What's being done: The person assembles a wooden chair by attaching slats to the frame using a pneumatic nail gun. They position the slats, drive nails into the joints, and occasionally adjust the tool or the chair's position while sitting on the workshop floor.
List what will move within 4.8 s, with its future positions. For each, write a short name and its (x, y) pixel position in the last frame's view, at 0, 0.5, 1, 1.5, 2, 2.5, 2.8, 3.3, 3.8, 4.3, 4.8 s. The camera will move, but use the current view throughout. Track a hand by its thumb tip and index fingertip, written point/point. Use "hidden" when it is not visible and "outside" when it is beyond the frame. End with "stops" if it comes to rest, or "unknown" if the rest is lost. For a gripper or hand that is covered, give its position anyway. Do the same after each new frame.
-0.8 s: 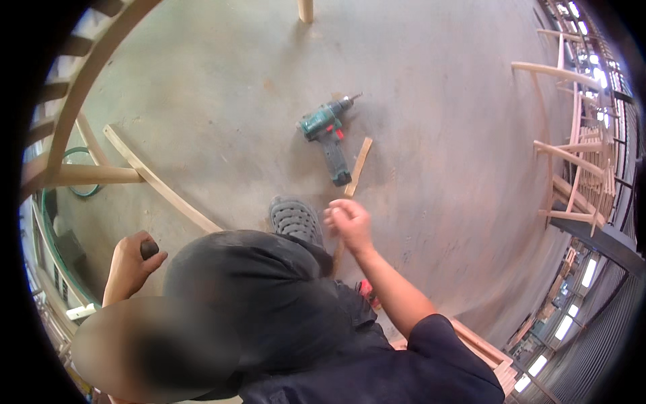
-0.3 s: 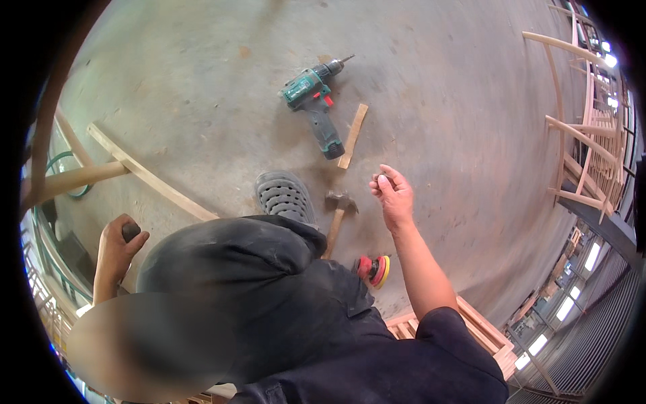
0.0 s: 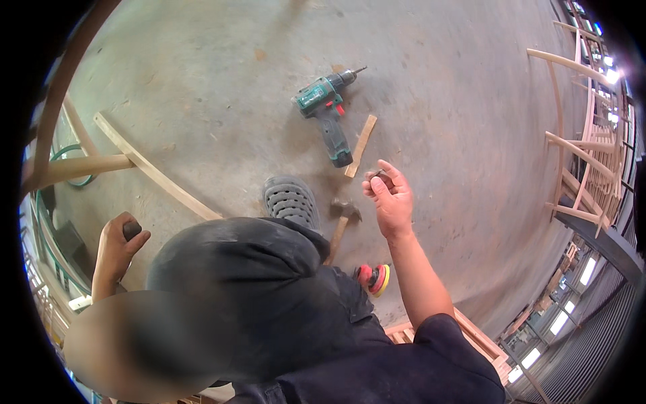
yellow and black pneumatic tool: (131, 232) (126, 235) (118, 279) (123, 291) (129, 292) (132, 294) stops
small metal bit: (378, 175) (302, 170) (175, 170) (127, 203) (125, 211) (118, 212) (121, 211) (123, 206) (123, 201) (124, 199) (128, 206)
left hand: (144, 238)/(131, 234) (139, 241)/(128, 235) (125, 256)/(115, 251) (118, 266)/(114, 254) (126, 263)/(119, 252) (130, 265)/(120, 255) stops
right hand: (377, 179)/(379, 163) (354, 172)/(356, 172) (179, 175)/(171, 164) (134, 212)/(125, 199) (127, 219)/(127, 209) (111, 218)/(129, 207) (111, 216)/(134, 208) (114, 211)/(135, 203) (113, 202)/(136, 200) (115, 201)/(135, 197) (129, 212)/(130, 200)

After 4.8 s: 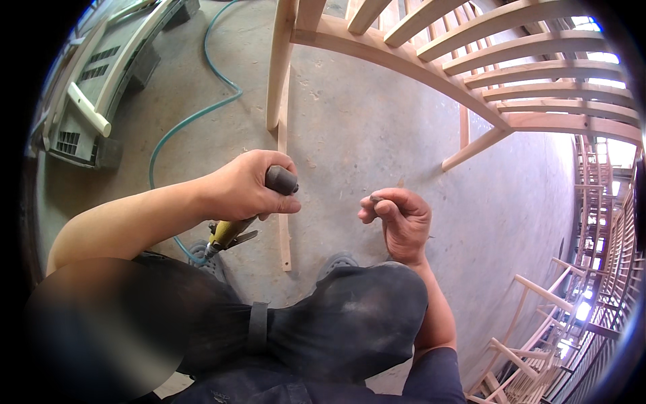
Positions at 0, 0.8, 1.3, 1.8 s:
yellow and black pneumatic tool: (244, 218) (244, 219) (242, 217) (240, 175)
small metal bit: (376, 199) (366, 198) (365, 200) (409, 237)
left hand: (300, 211)/(288, 194) (299, 211)/(287, 194) (295, 208)/(284, 192) (239, 185)/(236, 167)
right hand: (380, 204)/(375, 196) (366, 208)/(369, 195) (369, 204)/(369, 196) (414, 241)/(412, 237)

